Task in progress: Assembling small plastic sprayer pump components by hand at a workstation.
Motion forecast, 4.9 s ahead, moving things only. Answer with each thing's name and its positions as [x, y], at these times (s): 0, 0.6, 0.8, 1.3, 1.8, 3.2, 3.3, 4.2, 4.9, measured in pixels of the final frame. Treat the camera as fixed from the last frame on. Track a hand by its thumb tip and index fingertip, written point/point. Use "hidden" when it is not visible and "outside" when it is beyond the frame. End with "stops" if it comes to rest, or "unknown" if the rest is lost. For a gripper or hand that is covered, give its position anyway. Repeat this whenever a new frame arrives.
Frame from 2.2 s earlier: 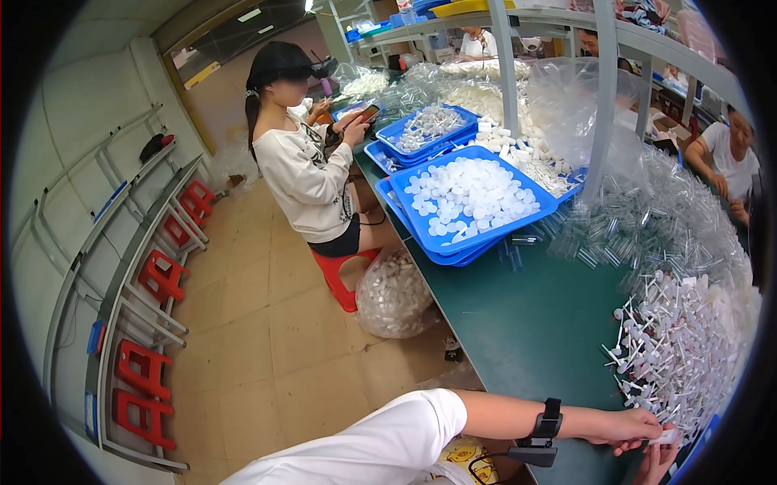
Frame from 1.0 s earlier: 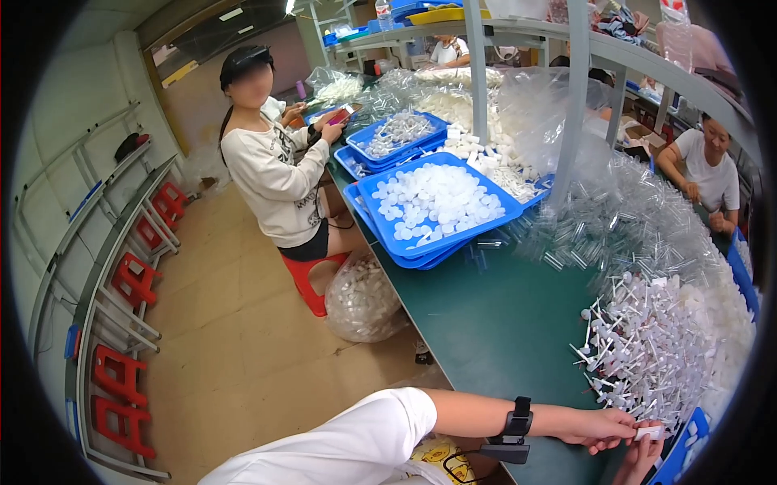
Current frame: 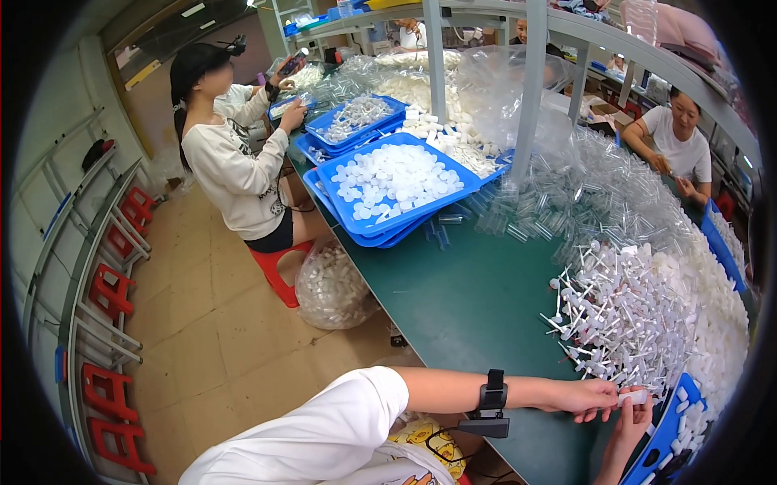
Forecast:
white pump assembly with clear sleeve: [630, 398] [628, 399] [627, 399] [632, 399] [630, 402] [613, 397] [612, 396] [606, 400] [596, 402]
right hand: [632, 400]/[640, 386] [622, 402]/[630, 388] [623, 401]/[628, 391] [627, 400]/[630, 391] [621, 400]/[624, 391] [615, 400]/[619, 384] [615, 401]/[621, 383] [613, 401]/[616, 384] [607, 402]/[611, 401]

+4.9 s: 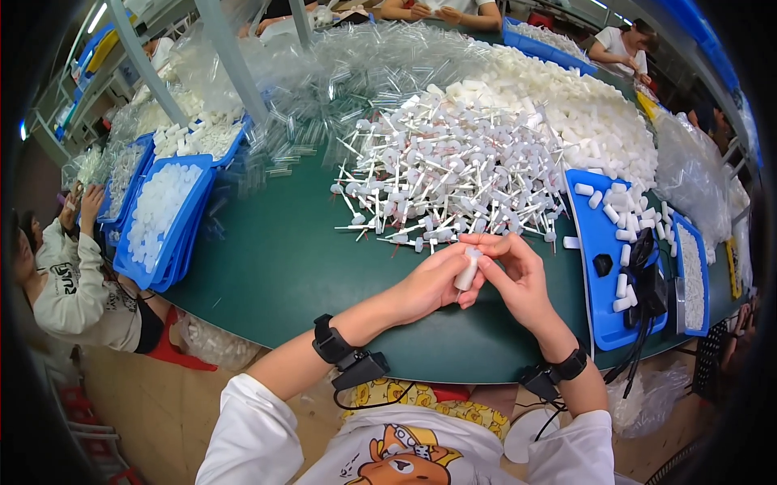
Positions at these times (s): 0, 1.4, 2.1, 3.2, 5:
white pump assembly with clear sleeve: [467, 269] [455, 275] [464, 264] [469, 286] [460, 296]
left hand: [467, 254]/[486, 258] [461, 252]/[483, 261] [466, 248]/[486, 253] [493, 290]/[471, 307] [478, 267]/[488, 283]
right hand: [481, 262]/[485, 258] [473, 267]/[473, 270] [486, 249]/[475, 237] [463, 284]/[430, 276] [468, 267]/[438, 261]

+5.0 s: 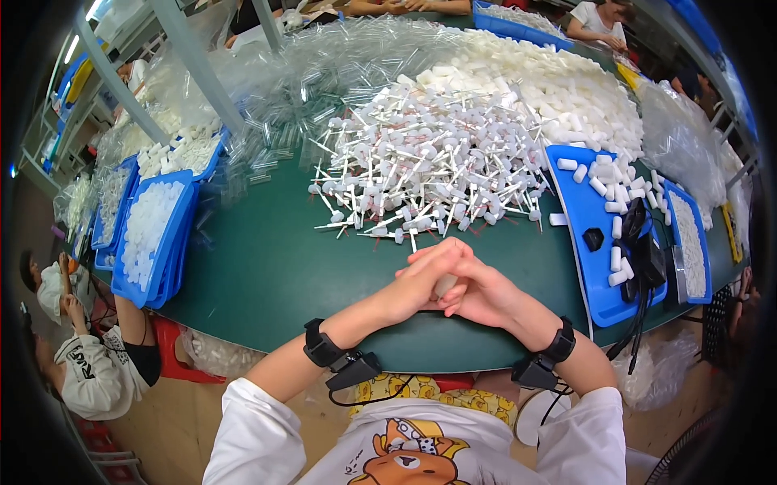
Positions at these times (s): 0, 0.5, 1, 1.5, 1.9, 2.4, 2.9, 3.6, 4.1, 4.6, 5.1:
white pump assembly with clear sleeve: [444, 284] [459, 255] [446, 278] [447, 271] [441, 267] [421, 241] [330, 375] hidden hidden hidden hidden
white plastic cylinder: hidden hidden hidden hidden hidden hidden hidden hidden [596, 183] [463, 219] [463, 230]
left hand: [459, 252]/[472, 268] [465, 266]/[480, 248] [471, 284]/[457, 298] [464, 267]/[453, 288] [438, 237]/[458, 257] [404, 211]/[434, 221] [333, 389]/[336, 371] [457, 361]/[470, 363] [470, 255]/[471, 251] [452, 224]/[458, 213] [464, 239]/[464, 202]
right hand: [450, 253]/[421, 251] [481, 222]/[430, 239] [440, 278]/[409, 273] [444, 266]/[407, 264] [461, 241]/[433, 266] [467, 225]/[416, 249] [481, 232]/[428, 253] [513, 231]/[511, 227] [597, 190]/[601, 185] [478, 239]/[477, 235] [501, 166]/[508, 161]

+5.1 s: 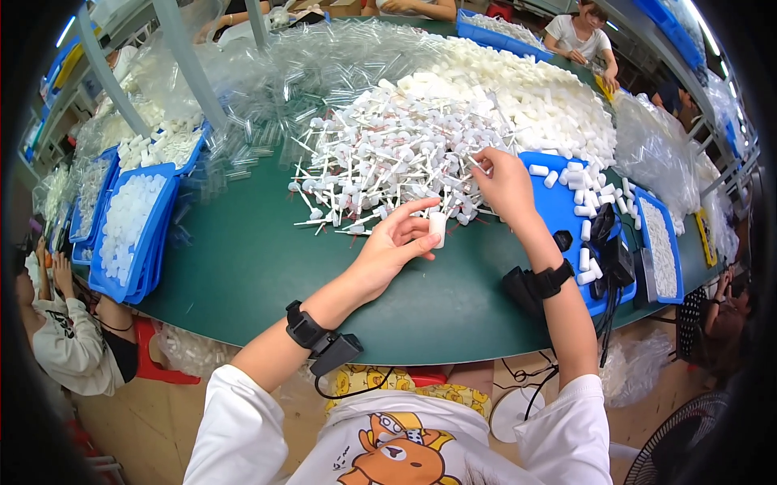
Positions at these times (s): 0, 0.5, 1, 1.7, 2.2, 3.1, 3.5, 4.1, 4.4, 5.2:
white plastic cylinder: [437, 229] [433, 233] [433, 237] [430, 233] [437, 237] [440, 248] [433, 255] [441, 247] [442, 240] [455, 223]
pump stem with translucent cap: [475, 162] [480, 165] [484, 189] [463, 213] [456, 230] [442, 233] [434, 239] [445, 230] [447, 229] [462, 209]
left hand: [437, 238]/[438, 203] [435, 235]/[441, 214] [438, 233]/[440, 215] [428, 229]/[435, 214] [430, 231]/[439, 216] [435, 239]/[438, 220] [431, 253]/[429, 222] [445, 245]/[439, 232] [436, 245]/[434, 235] [236, 171]/[238, 156]
right hand: [474, 171]/[481, 166] [481, 168]/[486, 164] [486, 191]/[476, 170] [472, 208]/[452, 195] [462, 229]/[446, 209] [447, 235]/[435, 216] [443, 239]/[432, 226] [448, 235]/[442, 219] [439, 255]/[437, 217] [453, 227]/[448, 203]

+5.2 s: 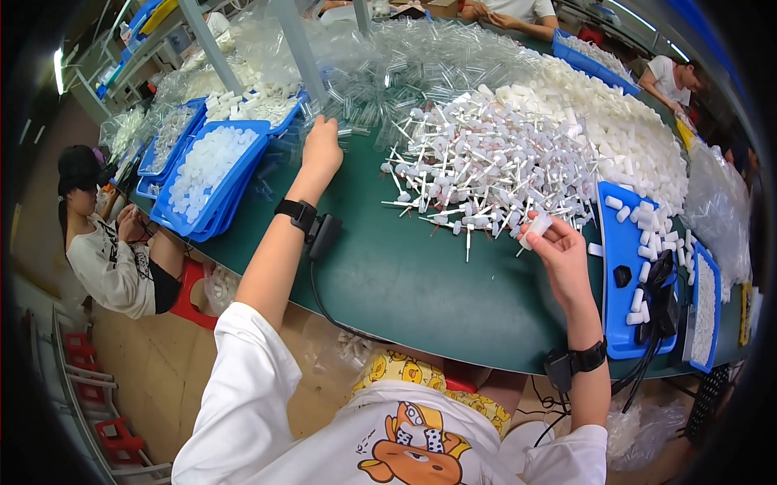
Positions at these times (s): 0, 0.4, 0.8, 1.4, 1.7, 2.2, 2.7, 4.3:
white plastic cylinder: [533, 234] [534, 233] [545, 237] [549, 238] [546, 243] [525, 254] [521, 250] [528, 259]
pump stem with translucent cap: [541, 222] [544, 222] [559, 229] [563, 233] [560, 237] [537, 243] [535, 243] [539, 256]
clear plastic tube: hidden [360, 137] [474, 240] [513, 251] [517, 258] [506, 270] [501, 264] [498, 272]
left hand: [329, 142]/[334, 129] [347, 148]/[355, 136] [462, 247]/[481, 217] [524, 263]/[516, 256] [529, 273]/[518, 268] [518, 276]/[516, 267] [517, 269]/[519, 253] [514, 255]/[520, 281]
right hand: [530, 237]/[530, 214] [533, 237]/[532, 213] [542, 245]/[544, 214] [541, 248]/[551, 223] [539, 251]/[548, 228] [519, 262]/[526, 243] [515, 253]/[530, 247] [517, 268]/[516, 256]

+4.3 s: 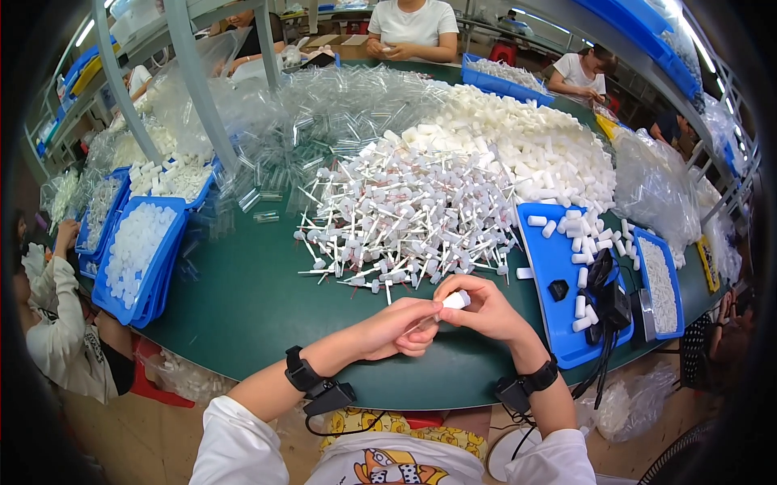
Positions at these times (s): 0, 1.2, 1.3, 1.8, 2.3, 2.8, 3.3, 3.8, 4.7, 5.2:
white plastic cylinder: [450, 303] [436, 311] [436, 302] [430, 300] [427, 303] [419, 310] [418, 311] [412, 310] [426, 300] [409, 304]
pump stem with translucent cap: [461, 298] [450, 301] [450, 292] [437, 282] [433, 287] [425, 293] [424, 298] [418, 297] [432, 281] hidden
clear plastic tube: [424, 321] [422, 320] [426, 311] [426, 309] [425, 309] [418, 314] [416, 315] [411, 313] [424, 305] [408, 306]
left hand: [436, 302]/[448, 325] [429, 293]/[440, 320] [425, 284]/[441, 310] [425, 285]/[446, 306] [424, 289]/[445, 300] [420, 289]/[439, 292] [417, 288]/[435, 289] [415, 288]/[434, 278] [424, 272]/[447, 281] [424, 282]/[413, 308]
right hand: [441, 315]/[438, 303] [435, 311]/[434, 302] [438, 303]/[434, 289] [443, 294]/[443, 274] [440, 298]/[440, 285] [435, 301]/[436, 297] [434, 304]/[431, 297] [428, 310]/[423, 298] [459, 276]/[446, 255] [465, 273]/[445, 255]

